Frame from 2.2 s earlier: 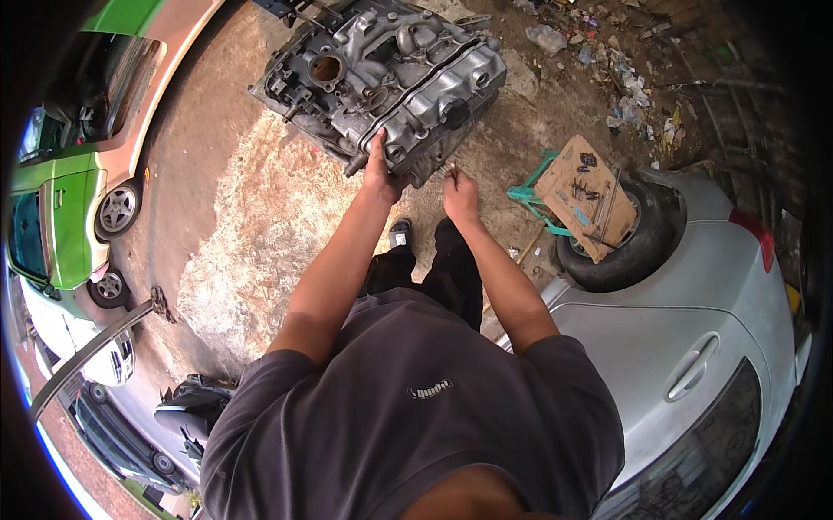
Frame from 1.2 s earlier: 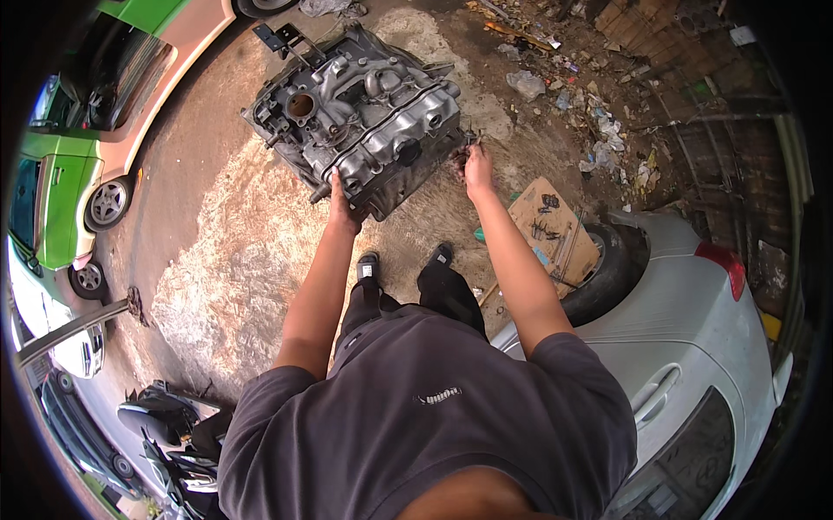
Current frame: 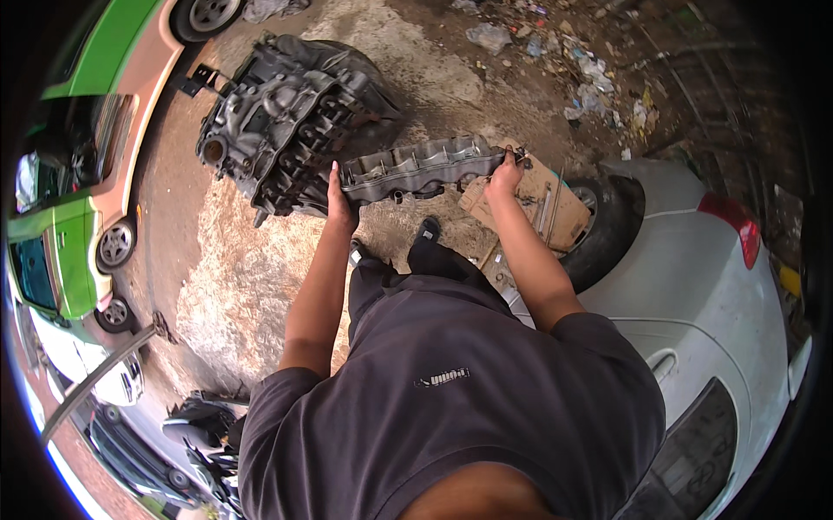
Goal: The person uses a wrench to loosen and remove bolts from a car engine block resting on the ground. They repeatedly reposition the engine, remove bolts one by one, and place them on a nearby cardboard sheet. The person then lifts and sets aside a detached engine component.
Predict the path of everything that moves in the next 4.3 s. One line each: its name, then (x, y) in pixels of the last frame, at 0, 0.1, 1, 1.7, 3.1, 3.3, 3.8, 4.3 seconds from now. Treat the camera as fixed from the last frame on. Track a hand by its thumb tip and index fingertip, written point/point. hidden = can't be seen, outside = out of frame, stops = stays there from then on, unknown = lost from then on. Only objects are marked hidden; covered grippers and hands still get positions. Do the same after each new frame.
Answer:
silver engine valve cover: (419, 169) (447, 170) (556, 226) (564, 232) (572, 229) stops
handful of dark bolts: (519, 156) (537, 173) (536, 299) (527, 284) (507, 219) (500, 212) (503, 201) (499, 203)
left hand: (333, 166)/(351, 160) (364, 152)/(372, 146) (570, 163)/(569, 173) (587, 190)/(584, 195) (485, 149)/(481, 148) (464, 151)/(462, 150) (445, 164)/(444, 163) (439, 164)/(439, 162)
right hand: (510, 147)/(508, 148) (528, 166)/(527, 167) (528, 293)/(534, 286) (525, 291)/(530, 283) (496, 224)/(501, 224) (490, 215)/(494, 213) (493, 204)/(499, 204) (490, 207)/(499, 208)

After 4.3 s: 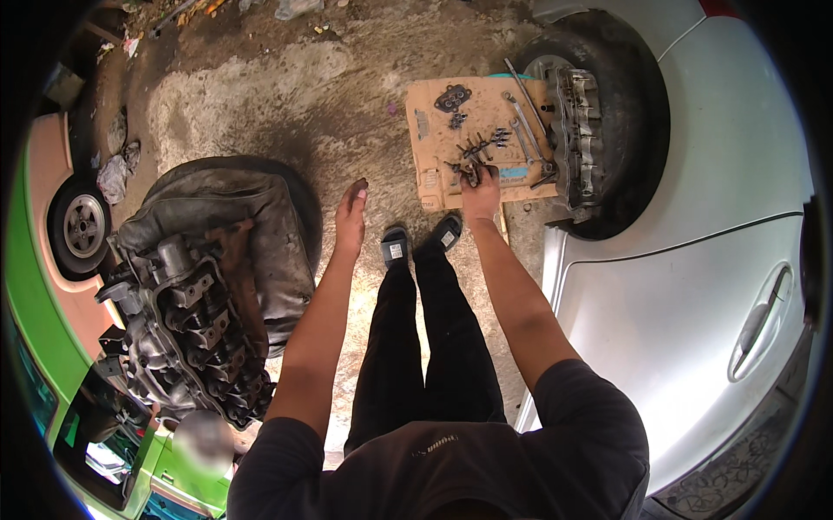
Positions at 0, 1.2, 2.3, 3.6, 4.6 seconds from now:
silver offset ring wrench: (525, 123) (525, 123) (517, 122) (475, 258) (291, 306)
left hand: (362, 191)/(363, 182) (385, 182)/(386, 172) (390, 163)/(389, 155) (260, 395)/(239, 362) (225, 426)/(204, 401)
right hand: (462, 175)/(473, 166) (516, 170)/(519, 158) (525, 144)/(527, 136) (505, 259)/(487, 222) (337, 301)/(332, 271)

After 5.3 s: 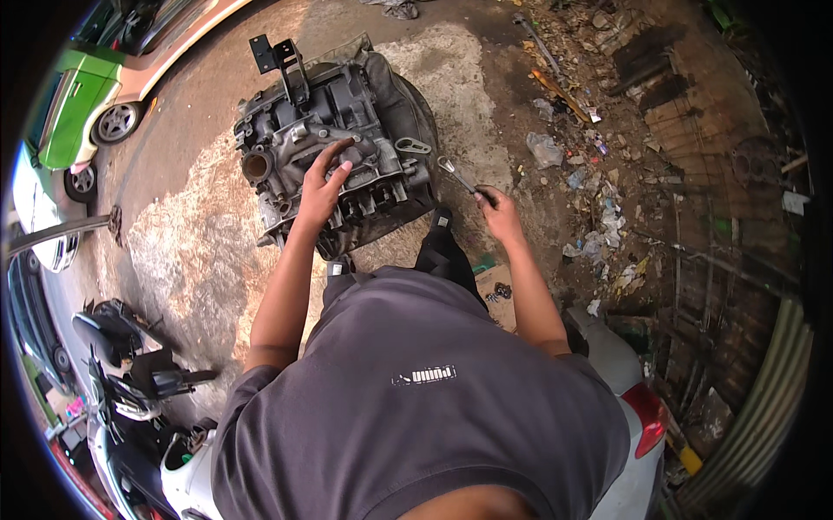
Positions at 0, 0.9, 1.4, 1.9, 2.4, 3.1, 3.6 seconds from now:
silver offset ring wrench: (466, 182) (447, 134) (447, 120) (439, 122) (438, 139) (408, 152) (414, 159)
left hand: (348, 165)/(347, 143) (339, 178)/(322, 163) (377, 206)/(355, 204) (389, 212)/(370, 212) (365, 225)/(348, 221) (371, 252)/(354, 247) (356, 197)/(336, 188)
right hand: (475, 199)/(477, 195) (464, 127)/(458, 121) (461, 106)/(453, 103) (457, 112)/(450, 112) (447, 122)/(438, 117) (405, 136)/(405, 133) (422, 144)/(415, 146)

